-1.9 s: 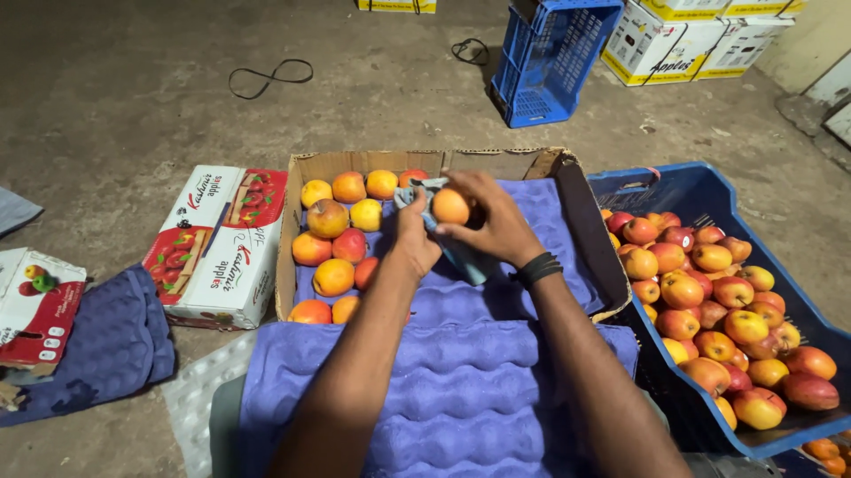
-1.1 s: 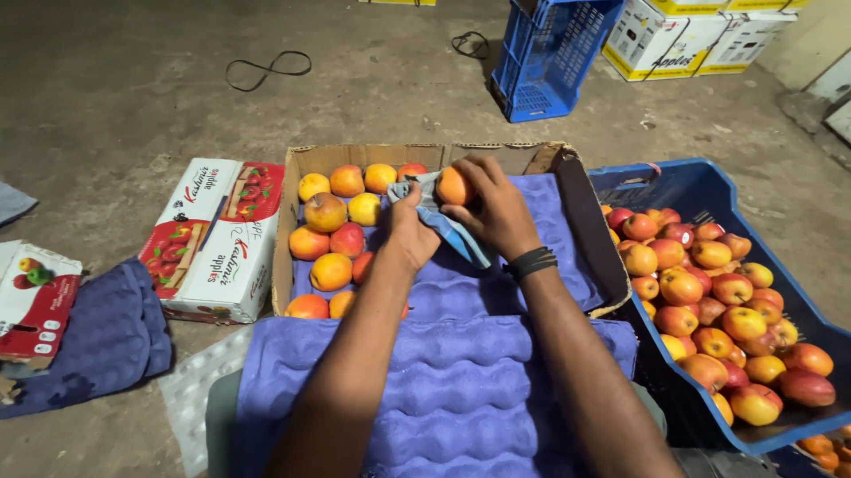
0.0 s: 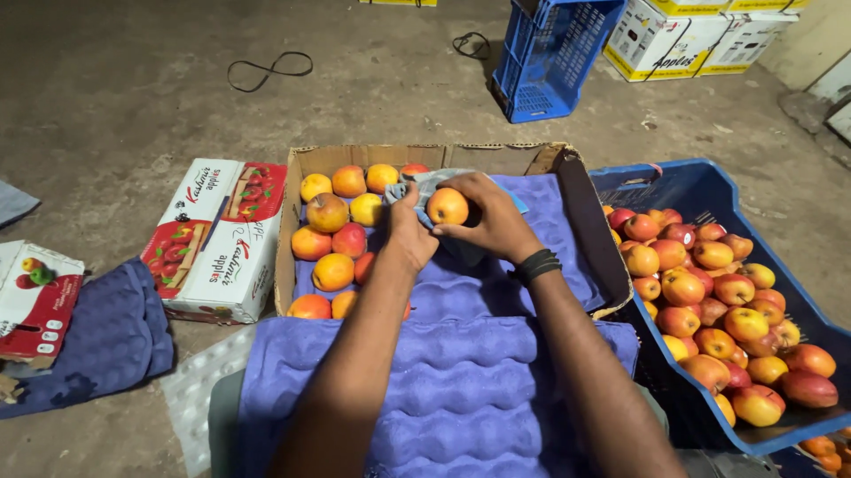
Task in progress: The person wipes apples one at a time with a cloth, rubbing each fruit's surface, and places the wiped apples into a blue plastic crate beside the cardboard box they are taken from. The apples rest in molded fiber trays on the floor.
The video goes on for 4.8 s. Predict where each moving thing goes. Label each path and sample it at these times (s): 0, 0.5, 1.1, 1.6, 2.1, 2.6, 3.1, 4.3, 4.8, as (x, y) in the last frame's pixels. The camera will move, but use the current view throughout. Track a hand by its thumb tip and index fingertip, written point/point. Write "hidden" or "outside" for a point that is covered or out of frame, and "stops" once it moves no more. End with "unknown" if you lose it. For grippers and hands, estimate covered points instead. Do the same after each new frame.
blue-grey checked cloth: (436, 199) (441, 194) (446, 193) (454, 195) (354, 157) (339, 168) (408, 195) (390, 190) (391, 185)
orange-yellow apple: (448, 207) (442, 211) (442, 212) (697, 164) hidden hidden hidden hidden hidden
red-orange apple: (415, 173) (415, 173) (415, 173) (415, 173) (415, 173) (456, 159) (501, 144) (425, 192) (417, 213)
left hand: (410, 181)/(437, 179) (407, 183)/(430, 181) (410, 187)/(436, 188) (400, 179)/(431, 170) (336, 182)/(338, 157) (372, 183)/(359, 165) (401, 185)/(413, 194) (387, 193)/(413, 176) (380, 194)/(408, 182)
right hand: (437, 232)/(445, 181) (430, 225)/(436, 182) (427, 235)/(431, 183) (639, 152)/(663, 164) (454, 231)/(452, 193) (411, 177)/(409, 156) (487, 155)/(513, 130) (427, 201)/(433, 169) (428, 197)/(425, 193)

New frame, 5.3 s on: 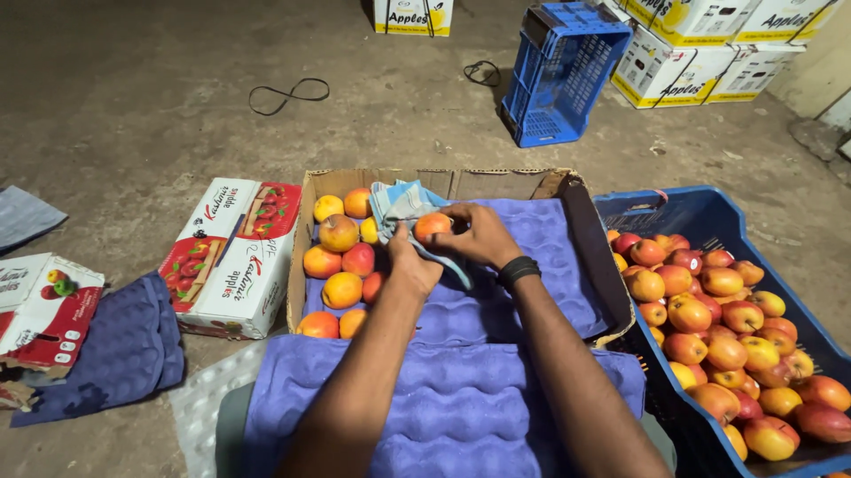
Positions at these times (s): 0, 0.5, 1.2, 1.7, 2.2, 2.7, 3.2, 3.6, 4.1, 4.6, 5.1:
blue-grey checked cloth: (408, 216) (419, 217) (409, 214) (407, 207) (403, 208) (405, 204) (413, 213) (416, 212) (418, 217) (427, 219) (427, 220)
red-orange apple: (433, 230) (451, 227) (432, 224) (431, 219) (432, 223) (431, 223) (444, 214) (438, 216) (440, 219) (464, 205) (461, 203)
left hand: (400, 220)/(428, 209) (416, 209)/(440, 205) (395, 212)/(424, 203) (399, 209)/(424, 206) (397, 211)/(422, 207) (396, 209)/(419, 204) (405, 206)/(428, 197) (400, 203)/(423, 194) (404, 210)/(426, 203) stops
right hand: (436, 241)/(439, 219) (447, 215)/(467, 222) (430, 243)/(441, 208) (424, 237)/(438, 197) (420, 236)/(427, 199) (414, 238)/(423, 197) (434, 228)/(442, 192) (428, 237)/(436, 193) (432, 231)/(444, 200) (444, 219)/(465, 185) (447, 219)/(462, 184)

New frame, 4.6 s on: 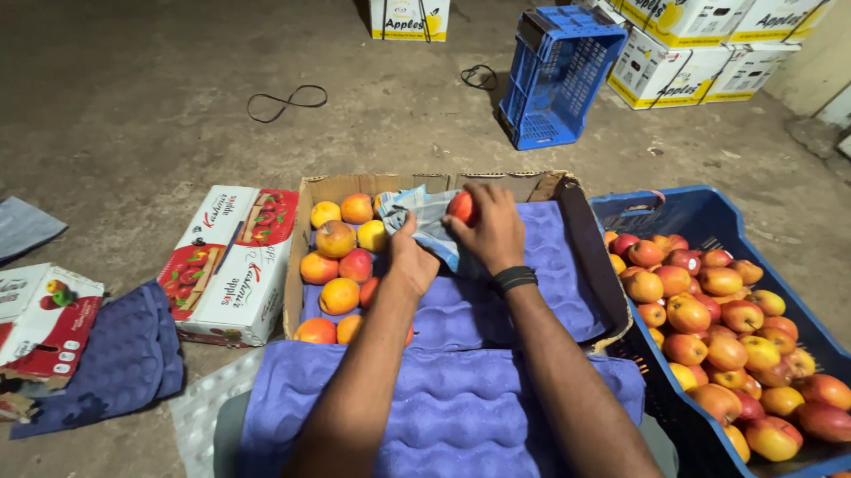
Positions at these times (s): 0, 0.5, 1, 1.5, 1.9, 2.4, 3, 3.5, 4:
blue-grey checked cloth: (425, 223) (425, 224) (422, 223) (415, 217) (425, 224) (411, 214) (411, 209) (452, 231) (471, 287)
red-orange apple: (461, 208) (458, 207) (450, 214) (433, 233) (458, 208) (437, 221) (432, 228) (655, 206) (754, 263)
left hand: (410, 210)/(432, 203) (407, 210)/(430, 202) (406, 210)/(429, 202) (403, 213)/(430, 207) (406, 211)/(428, 202) (406, 212)/(433, 211) (403, 211)/(425, 204) (437, 204)/(457, 205) (487, 268)/(489, 261)
right hand: (442, 223)/(462, 188) (444, 223)/(459, 188) (438, 226)/(451, 190) (434, 233)/(438, 196) (441, 227)/(455, 183) (430, 235)/(437, 191) (426, 245)/(428, 206) (664, 206)/(624, 167) (406, 227)/(397, 194)

